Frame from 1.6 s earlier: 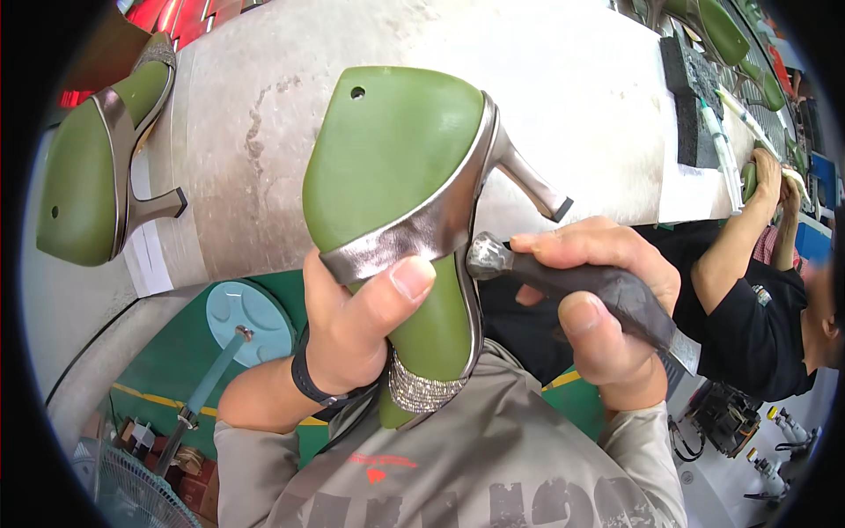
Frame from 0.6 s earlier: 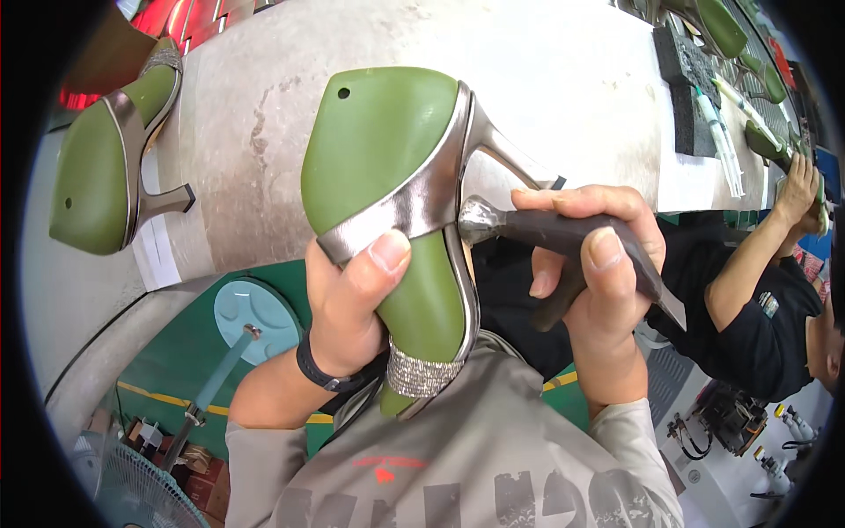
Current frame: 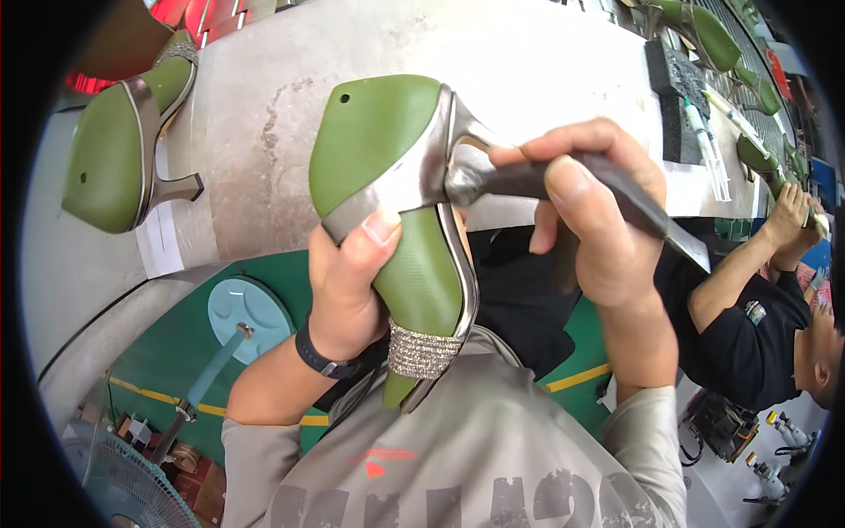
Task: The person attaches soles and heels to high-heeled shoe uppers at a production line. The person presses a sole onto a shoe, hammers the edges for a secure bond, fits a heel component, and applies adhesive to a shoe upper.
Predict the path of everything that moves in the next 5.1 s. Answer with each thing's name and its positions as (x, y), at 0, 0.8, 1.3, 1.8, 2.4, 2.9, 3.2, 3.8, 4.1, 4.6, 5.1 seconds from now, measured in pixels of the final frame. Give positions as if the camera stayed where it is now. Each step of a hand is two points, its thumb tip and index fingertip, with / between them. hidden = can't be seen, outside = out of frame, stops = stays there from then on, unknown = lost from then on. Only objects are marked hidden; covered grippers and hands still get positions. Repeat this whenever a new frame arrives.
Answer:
high-heeled sandal on green last: (396, 218) (397, 206) (408, 214) (413, 210) (410, 210) (336, 120) outside outside stops
cobbler's hammer: (568, 182) (551, 335) (551, 327) (562, 293) (594, 272) (631, 156) (594, 96) (590, 90) (599, 99) stops
high-heeled sandal on green last: (128, 139) (128, 139) (128, 139) (128, 139) (128, 139) (128, 139) (128, 139) (128, 139) (134, 148) (439, 285) (438, 299)
left hand: (380, 206)/(435, 178) (377, 208)/(431, 178) (397, 227)/(416, 176) (420, 260)/(416, 182) (405, 228)/(411, 169) (326, 111)/(336, 80) unknown
right hand: (549, 167)/(532, 156) (578, 338)/(557, 298) (602, 326)/(565, 297) (576, 298)/(557, 273) (634, 259)/(593, 237) (628, 152)/(635, 106) (605, 118)/(607, 76) (599, 119)/(603, 79) (619, 137)/(626, 103) (602, 313)/(560, 137) (601, 323)/(556, 164)

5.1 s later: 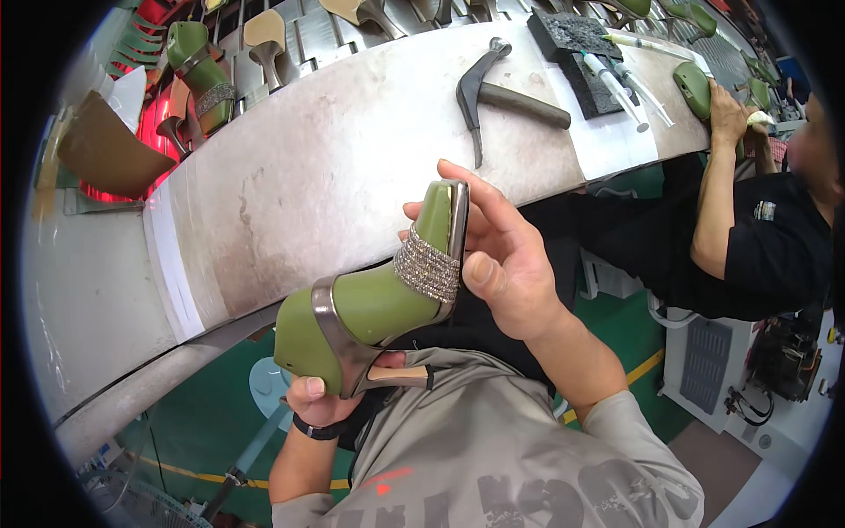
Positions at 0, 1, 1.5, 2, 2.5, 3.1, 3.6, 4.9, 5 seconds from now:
cobbler's hammer: (486, 95) (486, 95) (486, 95) (486, 95) (486, 95) (486, 95) (498, 86) (613, 331) (618, 332)
high-heeled sandal on green last: (372, 301) (395, 310) (403, 324) (391, 320) (420, 325) (311, 233) (315, 246) (323, 282) (324, 288)
left hand: (319, 381)/(354, 299) (339, 407)/(370, 303) (336, 365)/(313, 318) (335, 347)/(325, 330) (434, 370)/(349, 261) (401, 292)/(281, 82) (427, 269)/(379, 114) (444, 325)/(462, 240) (444, 329)/(463, 249)
right hand: (473, 272)/(443, 164) (513, 168)/(441, 160) (464, 329)/(426, 223) (448, 331)/(423, 231) (399, 329)/(409, 239) (351, 370)/(327, 176) (504, 114)/(479, 78) (664, 409)/(583, 258) (673, 376)/(584, 261)

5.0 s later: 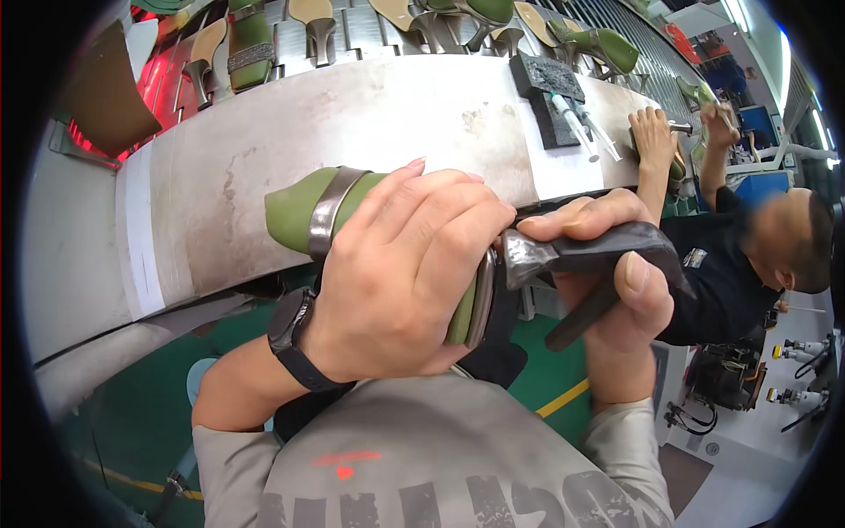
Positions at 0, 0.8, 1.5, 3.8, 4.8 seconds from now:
cobbler's hammer: (594, 257) (480, 320) (482, 206) (445, 164) (445, 164)
high-heeled sandal on green last: (370, 231) (330, 201) (324, 203) hidden (174, 41)
tan sole with metallic heel: hidden hidden hidden (614, 54) outside
left hand: (459, 276)/(507, 197) (408, 257)/(378, 212) (398, 259)/(372, 219) (313, 177)/(299, 142) (312, 210)/(296, 174)
right hand: (634, 263)/(575, 210) (464, 324)/(449, 296) (437, 199)/(433, 175) (622, 62)/(628, 62) outside

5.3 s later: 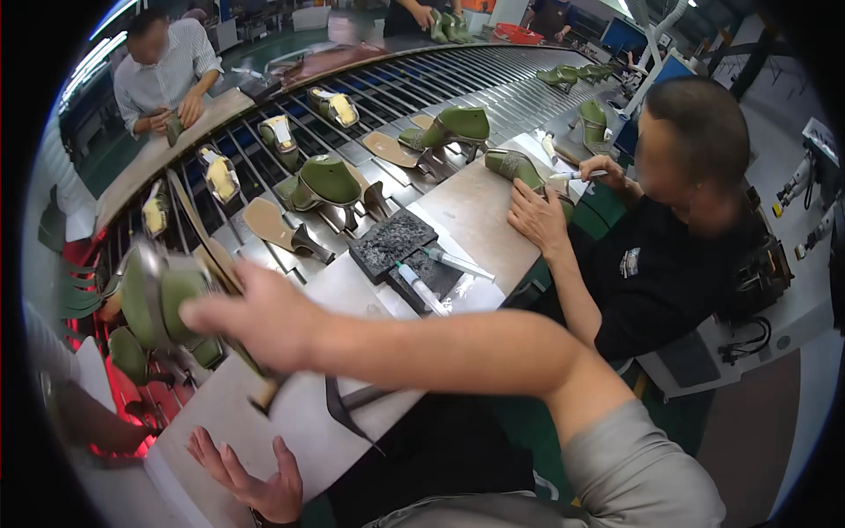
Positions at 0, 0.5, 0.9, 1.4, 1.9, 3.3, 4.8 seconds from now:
glued shoe upper on green last: (165, 297) (216, 471) (232, 450) (229, 449) (226, 439) (296, 488) (301, 508)
tan sole with metallic heel: (222, 271) (305, 390) (268, 367) (262, 374) (387, 437) outside outside
left hand: (259, 442)/(219, 433) (200, 482)/(182, 462) (194, 464)/(186, 435) (196, 477)/(182, 434) (179, 465)/(178, 416) outside/(240, 514) outside
right hand: (191, 301)/(219, 290) (294, 379)/(289, 394) (272, 337)/(277, 315) (257, 396)/(269, 402) (443, 457)/(415, 444) outside outside

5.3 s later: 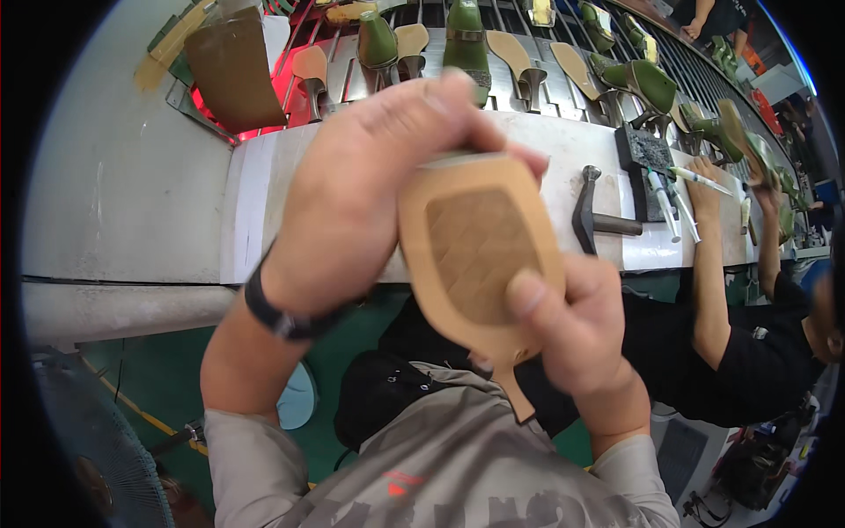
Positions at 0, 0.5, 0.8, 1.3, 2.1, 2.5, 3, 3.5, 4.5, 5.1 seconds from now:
glued shoe upper on green last: (456, 165) (480, 210) (478, 196) (419, 258) (437, 178) (461, 198) (461, 187) (506, 205) (440, 241) (423, 256)
tan sole with metallic heel: (482, 264) (552, 202) (549, 196) (375, 301) (410, 227) (513, 166) (503, 160) (533, 226) (476, 276) (441, 268)
left hand: (470, 121)/(478, 150) (485, 80)/(521, 66) (507, 147)/(517, 71) (324, 184)/(376, 179) (399, 88)/(402, 80) (459, 40)/(488, 35) (451, 27)/(484, 28) (420, 126)/(469, 142) (401, 141)/(458, 181) (384, 160)/(457, 195)
right hand: (511, 276)/(488, 298) (590, 169)/(532, 174) (578, 176)/(530, 187) (416, 339)/(420, 330) (445, 249)/(453, 259) (548, 161)/(502, 176) (508, 159)/(488, 176) (585, 170)/(577, 141) (518, 293)/(510, 256) (468, 276)/(464, 247)

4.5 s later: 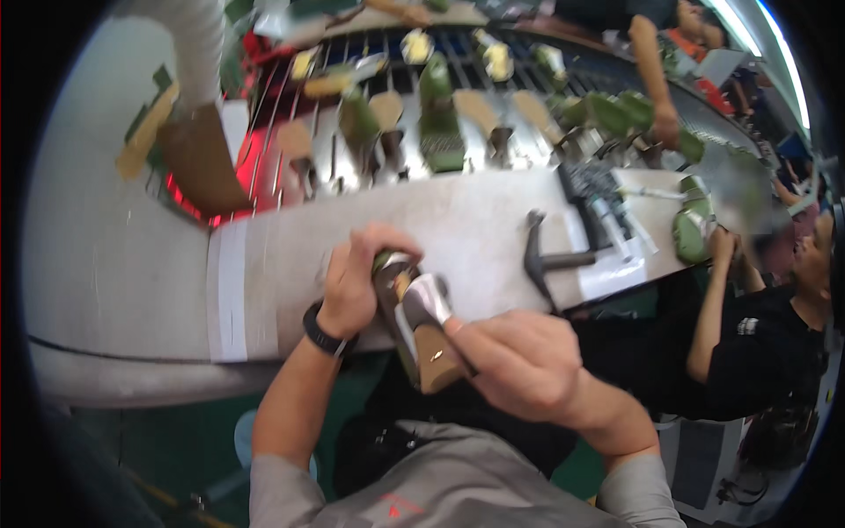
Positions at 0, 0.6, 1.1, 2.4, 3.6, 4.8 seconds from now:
glued shoe upper on green last: (403, 310) (388, 326) (397, 303) (413, 312) (408, 300) (425, 293)
tan sole with metallic heel: (436, 337) (404, 334) (420, 300) (434, 294) (419, 284) (414, 339)
left hand: (356, 229)/(413, 254) (343, 249)/(413, 267) (400, 188)/(419, 216) (391, 196)/(433, 203) (390, 273)/(353, 228) (400, 329)/(411, 271)
right hand: (475, 346)/(456, 317) (430, 338)/(419, 314) (422, 259)/(422, 236) (430, 296)/(458, 292) (407, 272)/(431, 261) (435, 331)/(438, 311)

